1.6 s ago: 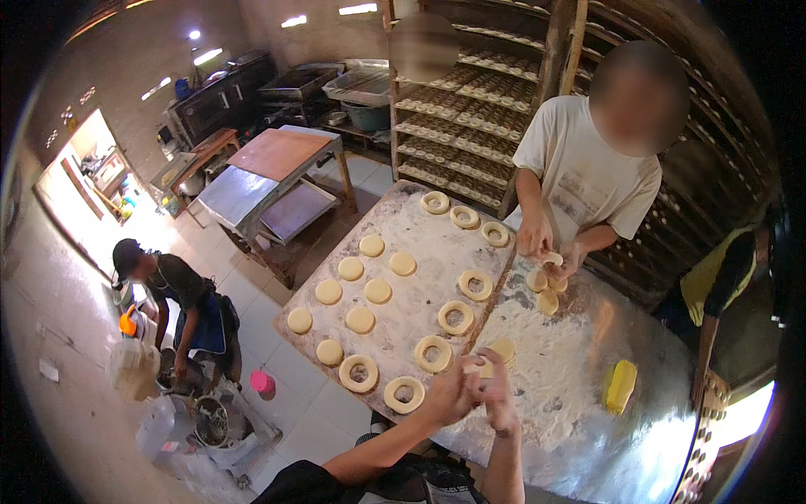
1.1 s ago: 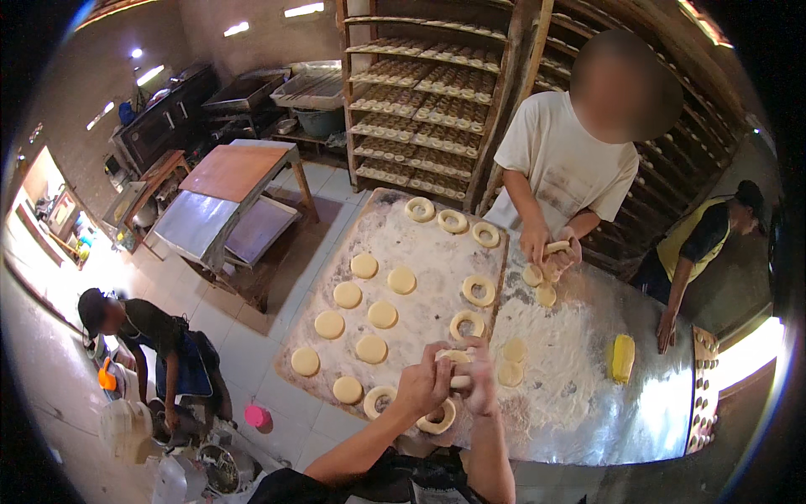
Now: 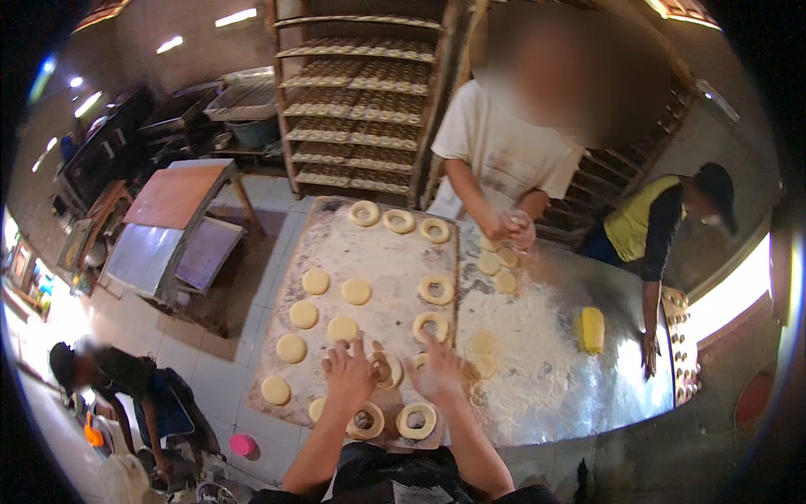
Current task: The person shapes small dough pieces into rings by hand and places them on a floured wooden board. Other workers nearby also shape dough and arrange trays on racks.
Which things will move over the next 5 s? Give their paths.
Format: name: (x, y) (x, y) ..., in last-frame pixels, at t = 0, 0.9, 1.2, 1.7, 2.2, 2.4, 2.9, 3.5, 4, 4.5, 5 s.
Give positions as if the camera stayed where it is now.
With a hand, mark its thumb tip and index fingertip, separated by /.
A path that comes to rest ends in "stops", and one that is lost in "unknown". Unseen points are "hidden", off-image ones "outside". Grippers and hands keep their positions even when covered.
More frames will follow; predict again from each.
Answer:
pale doughnut dough piece: (484, 365) (515, 358) (532, 375) (517, 373) (447, 352) (435, 347) (423, 325) (388, 322) stops
pale doughnut dough piece: (482, 341) (482, 341) (482, 341) (482, 341) (482, 341) (482, 341) (482, 341) (482, 341) (479, 344) (514, 345) (510, 356)
left hand: (374, 370)/(359, 334) (508, 367)/(508, 348) (520, 378)/(520, 353) (492, 363)/(484, 352) (426, 338)/(425, 336) (417, 332)/(415, 330) (403, 306)/(402, 307) (381, 323)/(368, 294) (418, 325)/(407, 299) (510, 355)/(504, 342) (509, 353)/(504, 334)
right hand: (417, 365)/(437, 335) (511, 355)/(522, 325) (542, 357)/(523, 341) (532, 343)/(495, 329) (479, 331)/(448, 311) (450, 323)/(437, 307) (438, 310)/(418, 295) (398, 327)/(418, 289) (480, 346)/(496, 336) (511, 337)/(523, 318) (521, 339)/(511, 323)

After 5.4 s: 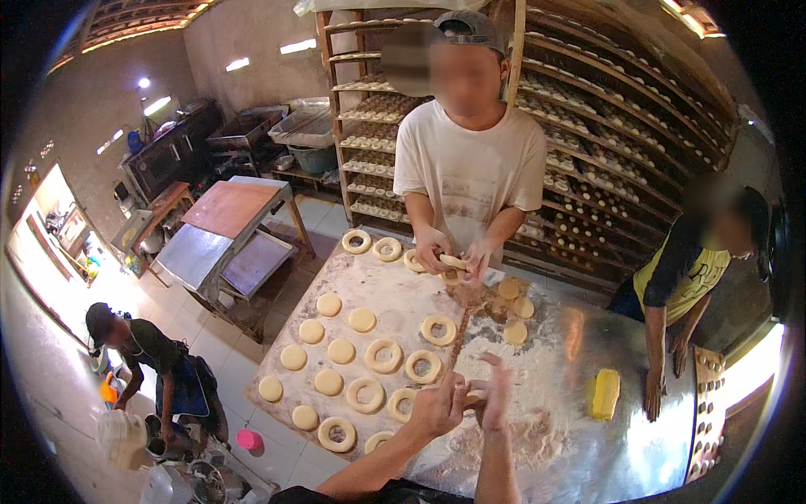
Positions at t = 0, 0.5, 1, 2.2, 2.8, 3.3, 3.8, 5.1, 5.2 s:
pale doughnut dough piece: (474, 397) (420, 371) (413, 327) (401, 321) stops
pale doughnut dough piece: (361, 320) (361, 320) (361, 320) (361, 320) (383, 339) (508, 397) (522, 415) (400, 389) (403, 387)
pale doughnut dough piece: (341, 350) (341, 350) (341, 350) (341, 350) (353, 347) (490, 400) hidden (486, 405) (486, 405)
left hand: (462, 384)/(459, 379) (423, 354)/(422, 354) (413, 326)/(415, 326) (351, 330)/(344, 314) (360, 355)/(353, 344) (484, 401)/(489, 379) (517, 422)/(515, 407) (398, 372)/(401, 368) (393, 369)/(396, 365)
right hand: (517, 380)/(486, 362) (454, 351)/(442, 337) (435, 322)/(426, 313) (385, 338)/(397, 323) (389, 342)/(400, 320) (509, 400)/(518, 387) (519, 418)/(533, 394) (453, 366)/(422, 351) (453, 363)/(417, 349)

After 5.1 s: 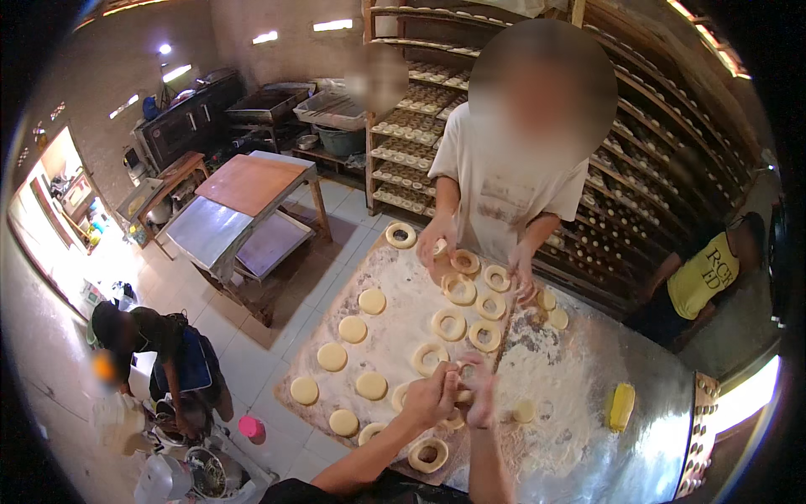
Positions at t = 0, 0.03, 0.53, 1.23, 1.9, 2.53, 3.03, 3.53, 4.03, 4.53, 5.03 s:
pale doughnut dough piece: (462, 394) (465, 393) (433, 352) (389, 334) stops
pale doughnut dough piece: (524, 411) (524, 411) (524, 411) (524, 411) (515, 407) (551, 412) (540, 410) (471, 364) (428, 322) (417, 291) (415, 297)
left hand: (457, 376)/(456, 371) (451, 372)/(451, 368) (413, 337)/(414, 332) (386, 340)/(374, 305) (494, 393)/(493, 374) (535, 406)/(549, 386) (535, 406)/(527, 392) (472, 365)/(469, 363) (434, 324)/(430, 323) (415, 278)/(402, 255) (409, 306)/(405, 272)
right hand: (512, 372)/(479, 355) (511, 369)/(474, 352) (462, 329)/(437, 319) (394, 342)/(416, 306) (515, 410)/(526, 404) (536, 417)/(543, 388) (561, 404)/(534, 382) (491, 360)/(474, 348) (447, 322)/(437, 307) (431, 284)/(461, 265) (421, 309)/(438, 278)

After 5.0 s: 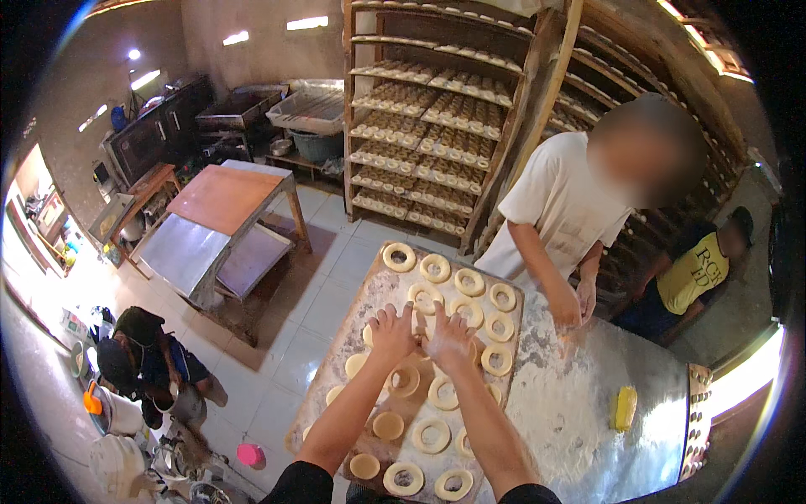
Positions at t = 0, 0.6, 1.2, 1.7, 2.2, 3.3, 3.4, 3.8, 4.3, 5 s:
pale doughnut dough piece: (387, 425) (388, 430) (553, 427) (573, 440) (557, 459) (413, 459) (431, 459) (398, 426) (386, 413) (387, 421)
pale doughnut dough piece: (364, 466) (369, 469) (542, 434) hidden hidden (530, 451) (530, 451) (530, 451) (530, 451) (533, 438)
left hand: (415, 337)/(408, 302) (370, 473)/(361, 461) (531, 438)/(537, 428) (566, 446)/(560, 436) (547, 459)/(551, 437) (415, 441)/(414, 437) (410, 436)/(410, 433) (396, 407)/(392, 403) (378, 413)/(360, 386) (385, 411)/(362, 391)
right hand: (428, 340)/(443, 306) (370, 441)/(368, 427) (551, 426)/(558, 417) (560, 443)/(571, 415) (572, 436)/(557, 431) (425, 449)/(416, 433) (443, 427)/(422, 418) (413, 406)/(402, 389) (391, 415)/(403, 378) (530, 438)/(541, 430)

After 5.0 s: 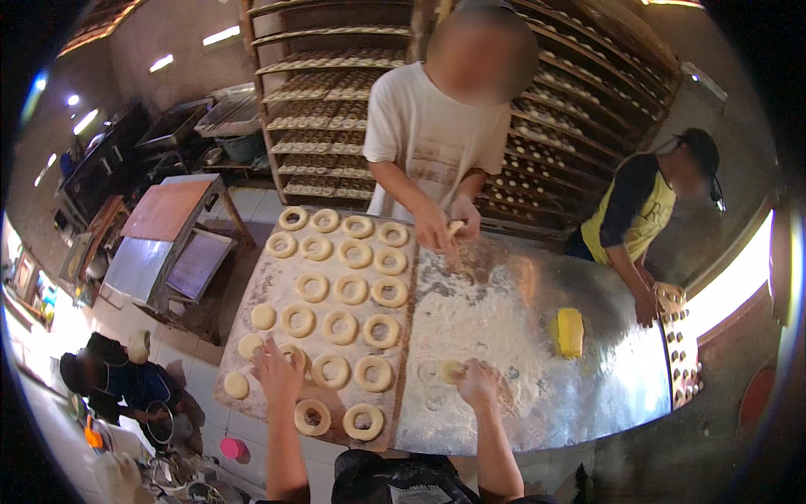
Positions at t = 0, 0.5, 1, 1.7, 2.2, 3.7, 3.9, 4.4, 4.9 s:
pale doughnut dough piece: (452, 372) (476, 382) (470, 388) (367, 401) (293, 404) hidden (274, 403) stops
pale doughnut dough piece: (251, 346) (251, 346) (251, 346) (251, 346) (251, 346) (257, 360) (394, 348) (473, 361) (494, 367)
pale doughnut dough piece: (236, 384) (236, 384) (236, 384) (236, 384) (236, 384) (232, 380) (325, 363) (457, 366) (452, 365)
left hand: (291, 354)/(267, 337) (463, 387)/(455, 381) (446, 384)/(440, 364) (368, 390)/(368, 389) (297, 385)/(299, 383) (253, 382)/(244, 376) (335, 367)/(334, 351) (454, 364)/(451, 351) (490, 372)/(487, 357)
right hand: (459, 375)/(470, 365) (469, 392)/(479, 363) (480, 387)/(465, 360) (390, 388)/(372, 356) (300, 402)/(287, 371) (262, 358)/(265, 342) (391, 354)/(398, 333) (476, 359)/(482, 349) (490, 350)/(506, 327)

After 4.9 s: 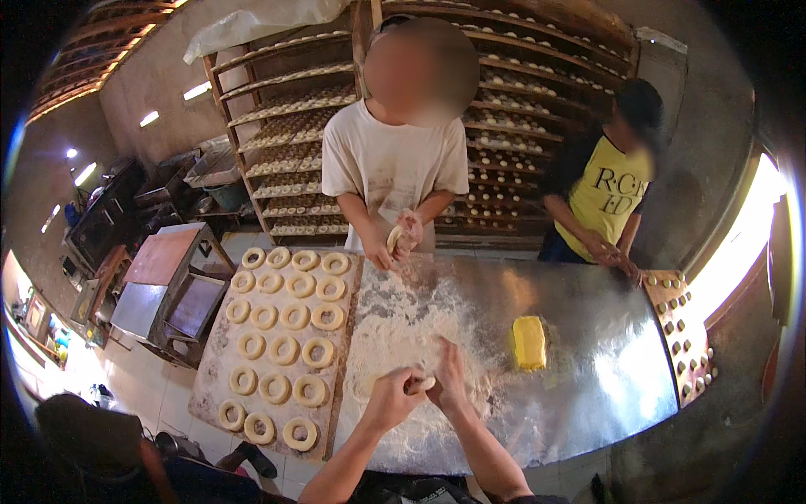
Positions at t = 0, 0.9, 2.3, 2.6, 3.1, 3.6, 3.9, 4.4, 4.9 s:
pale doughnut dough piece: (422, 384) (357, 398) (200, 398) stops
pale doughnut dough piece: (387, 384) (377, 383) (377, 383) (379, 389) (382, 398) (389, 391) (391, 399) (354, 398) (264, 379)
left hand: (421, 390)/(417, 374) (345, 384)/(345, 378) (196, 395)/(183, 392) (213, 394)/(202, 384) (363, 393)/(358, 385) (384, 399)/(378, 392) (392, 407)/(390, 387) (348, 387)/(350, 376) (260, 374)/(268, 373)
right hand: (424, 368)/(440, 343) (408, 359)/(348, 355) (216, 374)/(228, 349) (366, 385)/(375, 375) (389, 391)/(398, 381) (392, 401)/(399, 386) (393, 387)/(397, 361) (363, 384)/(359, 368) (272, 371)/(274, 384)

